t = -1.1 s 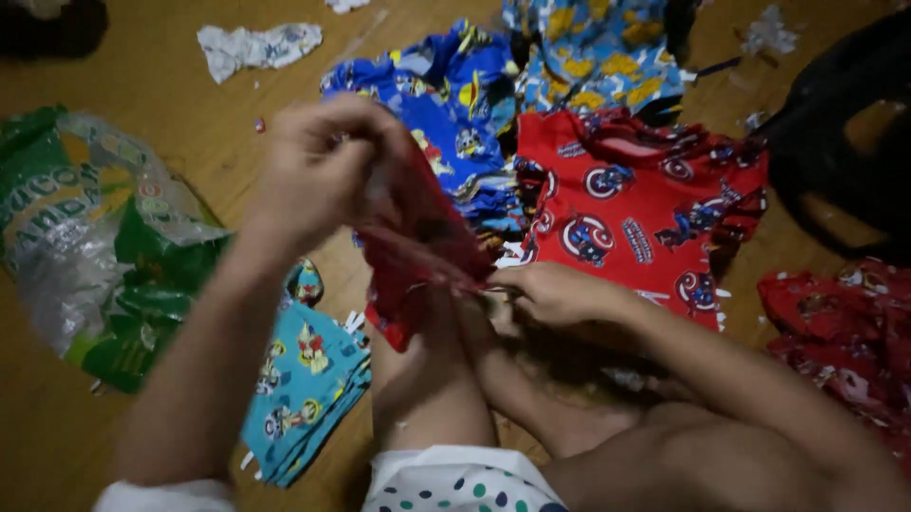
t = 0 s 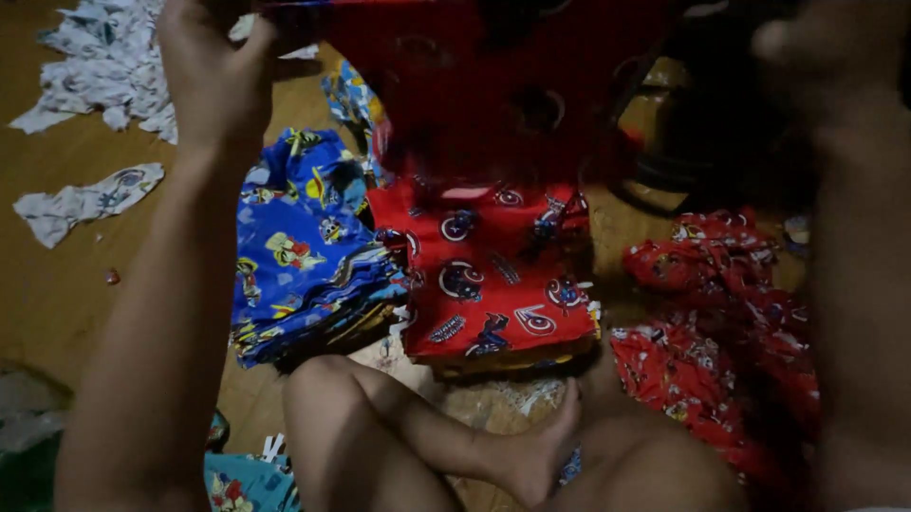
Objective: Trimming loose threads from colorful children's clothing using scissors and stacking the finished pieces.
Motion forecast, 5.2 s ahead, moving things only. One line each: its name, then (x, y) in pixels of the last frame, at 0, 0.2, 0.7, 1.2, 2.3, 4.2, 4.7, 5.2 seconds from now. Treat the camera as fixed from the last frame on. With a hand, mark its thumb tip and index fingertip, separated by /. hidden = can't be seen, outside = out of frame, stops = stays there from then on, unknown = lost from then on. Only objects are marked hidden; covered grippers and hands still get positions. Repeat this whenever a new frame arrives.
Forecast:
red Captain America shirt: (484, 78) (495, 135) (492, 242) (499, 259) (493, 213) stops
red Captain America shirt: hidden hidden hidden hidden hidden (760, 307) (740, 303) (824, 248)
left hand: (281, 23)/outside (343, 185)/(331, 174) (394, 307)/(411, 298) (426, 187)/(411, 192) (446, 187)/(431, 169) unknown
right hand: (780, 45)/(789, 18) (738, 147)/(715, 125) (651, 322)/(621, 290) (554, 171)/(566, 168) (551, 194)/(548, 163) (724, 321)/(716, 318) (782, 296)/(792, 280) outside

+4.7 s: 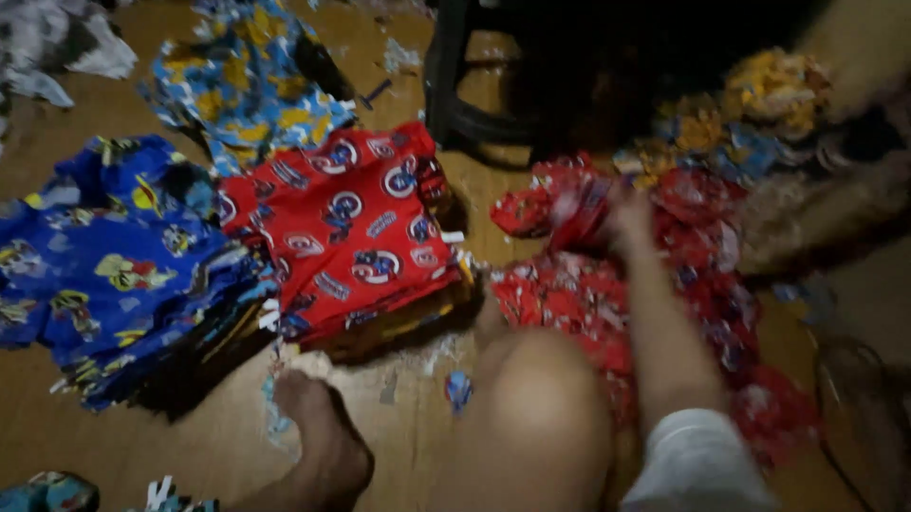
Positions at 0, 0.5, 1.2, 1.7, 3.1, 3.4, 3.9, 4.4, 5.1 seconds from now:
red Captain America shirt: (584, 213) (569, 130) (341, 227) (348, 271) (307, 275) (266, 269) (263, 247) (270, 245) (353, 296)
small green thread snips: hidden hidden hidden (422, 213) (384, 276) (382, 223) (375, 237) (377, 245) (450, 186)
right hand: (610, 197)/(616, 182) outside (371, 166)/(366, 148) (399, 227)/(382, 213) (361, 271)/(348, 257) (363, 237)/(349, 211) (358, 255)/(345, 219) (359, 270)/(350, 242) (428, 200)/(428, 195)

